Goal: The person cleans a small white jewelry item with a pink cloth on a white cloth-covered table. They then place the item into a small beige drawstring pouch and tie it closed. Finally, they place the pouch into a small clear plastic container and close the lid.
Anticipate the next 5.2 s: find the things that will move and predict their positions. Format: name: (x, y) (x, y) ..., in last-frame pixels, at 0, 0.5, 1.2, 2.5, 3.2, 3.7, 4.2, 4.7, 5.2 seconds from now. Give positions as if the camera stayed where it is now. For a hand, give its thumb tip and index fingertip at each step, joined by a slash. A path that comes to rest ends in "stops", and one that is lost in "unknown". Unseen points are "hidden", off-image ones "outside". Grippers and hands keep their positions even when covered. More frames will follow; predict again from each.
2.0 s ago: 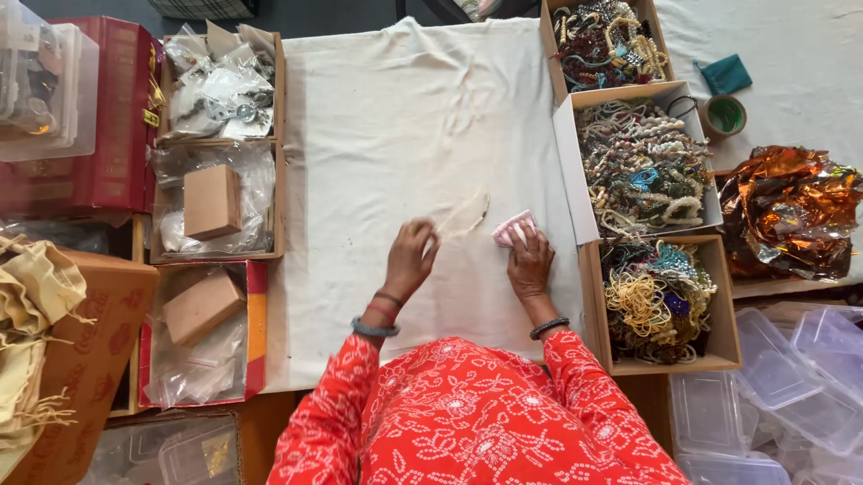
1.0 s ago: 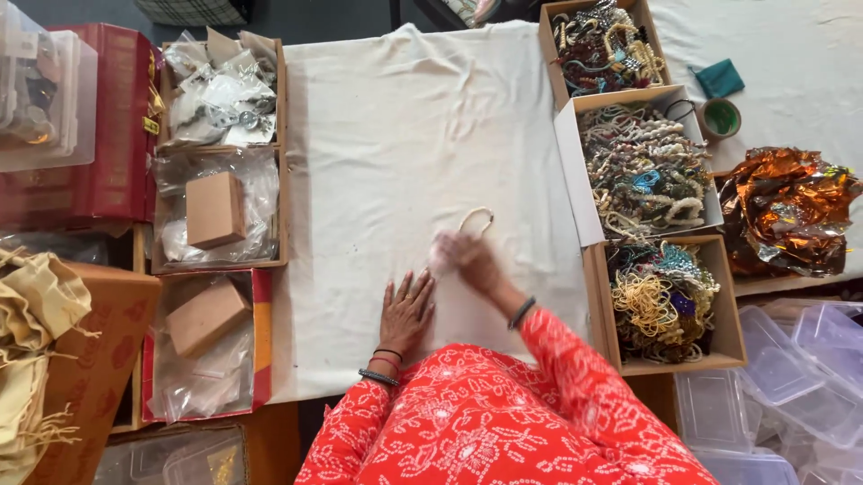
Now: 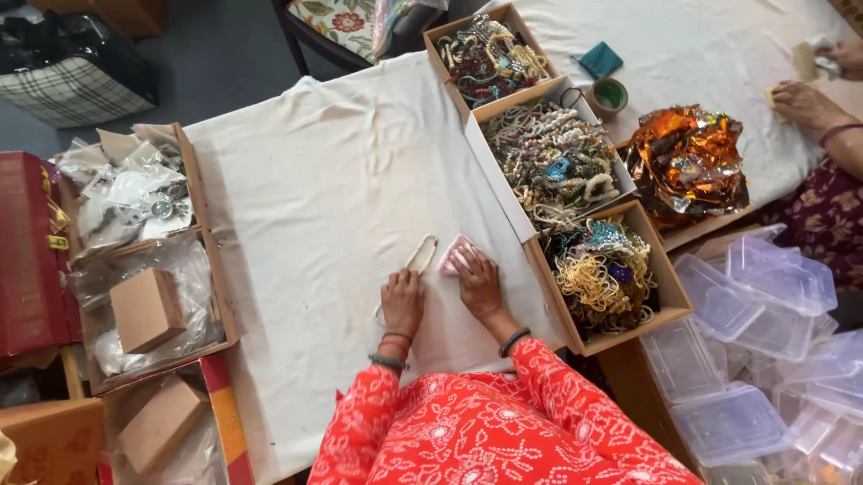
white bead necklace: (415, 264) (411, 251) (380, 262) (394, 293) (421, 264) (411, 263) (403, 259) (413, 251) (419, 252)
pink cloth: (456, 256) (453, 261) (370, 300) (400, 264) (457, 259) (456, 260) (388, 295) (396, 290) (399, 278)
left hand: (420, 286)/(416, 278) (408, 236)/(404, 227) (388, 342)/(385, 320) (392, 347)/(383, 322) (413, 276)/(406, 273) (409, 242)/(406, 235) (403, 346)/(395, 321) stops
right hand: (461, 272)/(451, 255) (460, 279)/(449, 259) (383, 303)/(363, 297) (410, 270)/(400, 262) (466, 274)/(453, 256) (463, 274)/(451, 255) (409, 292)/(396, 283) (407, 298)/(392, 291) (415, 278)/(399, 273)

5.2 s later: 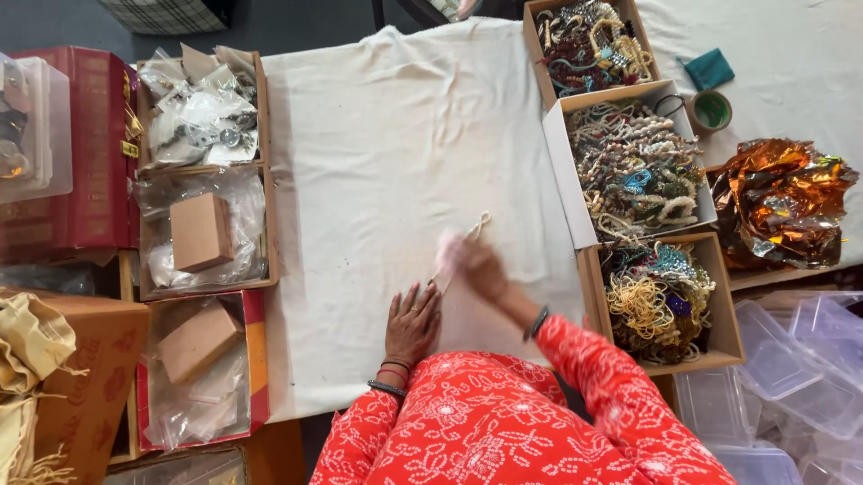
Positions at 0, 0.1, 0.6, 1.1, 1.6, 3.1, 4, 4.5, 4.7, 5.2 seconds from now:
white bead necklace: (475, 230) (468, 242) (472, 243) (460, 251) (450, 276) (464, 238) (471, 246) (465, 256) (463, 267) (469, 269)
pink cloth: (449, 252) (442, 275) (446, 276) (513, 244) (513, 243) (443, 271) (442, 282) (466, 266) (514, 241) (512, 260)
left hand: (437, 314)/(438, 291) (437, 315)/(436, 296) (435, 316)/(435, 296) (430, 261)/(428, 258) (471, 243)/(480, 237) (438, 324)/(437, 306) (435, 321)/(433, 302) (438, 307)/(435, 299) (429, 302)/(427, 296) (473, 251)/(486, 239)
right hand: (464, 255)/(450, 247) (454, 282)/(435, 272) (459, 268)/(444, 261) (519, 262)/(507, 243) (519, 261)/(509, 241) (456, 270)/(438, 258) (448, 283)/(438, 272) (475, 274)/(460, 264) (514, 255)/(511, 239) (517, 276)/(510, 256)

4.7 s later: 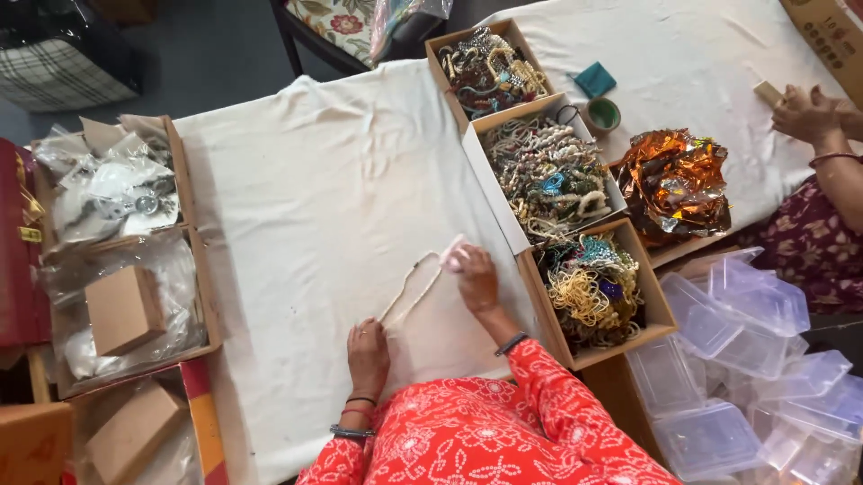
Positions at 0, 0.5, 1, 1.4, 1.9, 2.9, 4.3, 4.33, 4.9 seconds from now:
white bead necklace: (411, 287) (415, 287) (392, 267) (405, 275) (412, 263) (420, 267) (381, 256) (383, 256) (391, 288)
pink cloth: (456, 253) (457, 271) (395, 312) (399, 278) (393, 285) (399, 299) (383, 303) (382, 303) (388, 271)
left hand: (384, 329)/(380, 324) (416, 269)/(426, 255) (416, 357)/(406, 328) (402, 351)/(398, 325) (390, 344)/(383, 324) (391, 340)/(389, 325) (405, 340)/(397, 317) (403, 341)/(396, 319) (394, 346)/(388, 327)
right hand: (458, 266)/(452, 252) (465, 287)/(455, 269) (404, 310)/(391, 304) (410, 279)/(399, 268) (407, 288)/(392, 282) (408, 296)/(393, 287) (398, 304)/(380, 296) (396, 301)/(379, 294) (397, 263)/(380, 255)

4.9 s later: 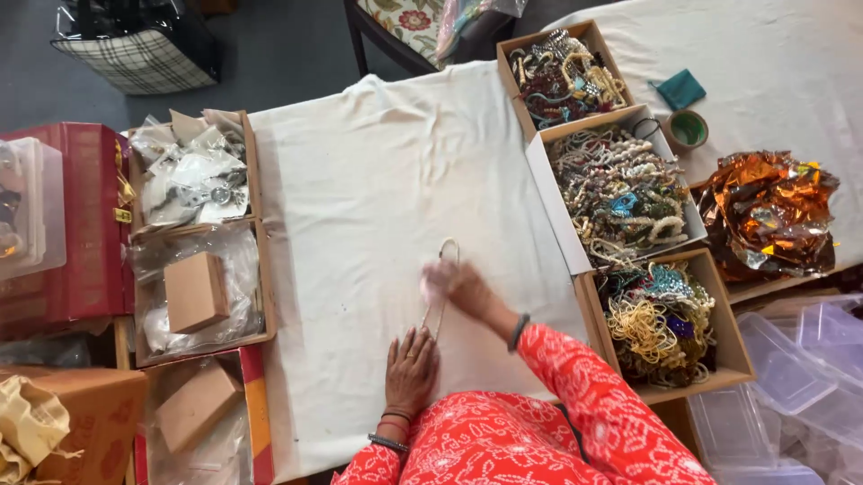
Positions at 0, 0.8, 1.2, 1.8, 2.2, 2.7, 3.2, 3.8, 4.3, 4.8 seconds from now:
white bead necklace: (437, 299) (449, 293) (456, 283) (416, 298) (421, 331) (420, 324) (430, 311) (448, 309) (430, 307) (436, 318)
pink cloth: (436, 282) (509, 261) (534, 279) stops
left hand: (435, 357)/(431, 337) (429, 350)/(428, 339) (435, 313)/(437, 305) (366, 306)/(371, 295) (401, 312)/(417, 301) (398, 323)/(410, 297) (408, 310)/(407, 281) (441, 313)/(437, 283) (416, 301)/(416, 276) (437, 321)/(431, 284)
right hand: (445, 275)/(429, 265) (519, 271)/(509, 256) (446, 317)/(437, 298) (456, 296)/(453, 293) (431, 324)/(429, 317) (443, 345)/(444, 341) (471, 343)/(469, 334) (458, 306)/(454, 299) (451, 321)/(445, 313) (443, 313)/(442, 297)

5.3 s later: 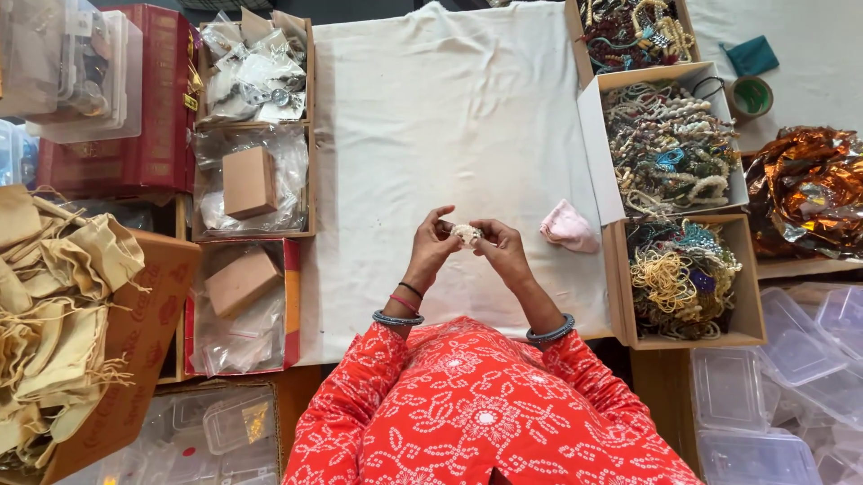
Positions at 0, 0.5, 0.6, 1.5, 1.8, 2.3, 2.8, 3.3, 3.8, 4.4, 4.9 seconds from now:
white bead necklace: (465, 236) (462, 225) (464, 222) (461, 210) (439, 216) stops
small clear plastic bag: hidden hidden hidden hidden hidden hidden hidden hidden hidden (220, 345) (367, 266)
left hand: (459, 238)/(454, 207) (457, 226)/(453, 213) (457, 222)/(454, 211) (459, 226)/(450, 199) (389, 238)/(356, 216) (193, 350)/(154, 348) (157, 364)/(148, 355) (250, 357)/(233, 342) (235, 350)/(224, 336) (231, 334)/(229, 332) (356, 255)/(366, 251)
right hand: (473, 240)/(468, 224) (469, 225)/(472, 216) (468, 223)/(472, 214) (464, 216)/(471, 202) (477, 232)/(496, 199) (482, 229)/(488, 207) (488, 239)/(493, 223) (483, 233)/(488, 218) (483, 238)/(489, 222) (480, 240)/(485, 222) (387, 285)/(387, 259)

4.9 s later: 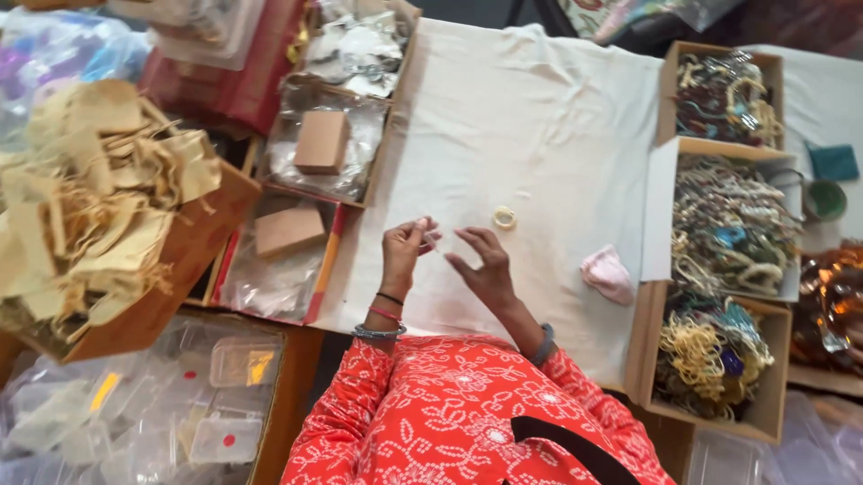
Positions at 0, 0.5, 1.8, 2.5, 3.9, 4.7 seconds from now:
small clear plastic bag: (429, 236) (482, 235) (502, 247) (489, 244) (477, 232) (506, 231)
left hand: (422, 222)/(431, 221) (482, 238)/(479, 234) (506, 269)/(502, 210) (492, 258)/(489, 227) (490, 247)/(485, 202) (512, 247)/(512, 200)
right hand: (449, 256)/(458, 230) (485, 244)/(484, 240) (507, 248)/(502, 245) (508, 240)/(497, 239) (516, 228)/(517, 223) (523, 223)/(521, 214)

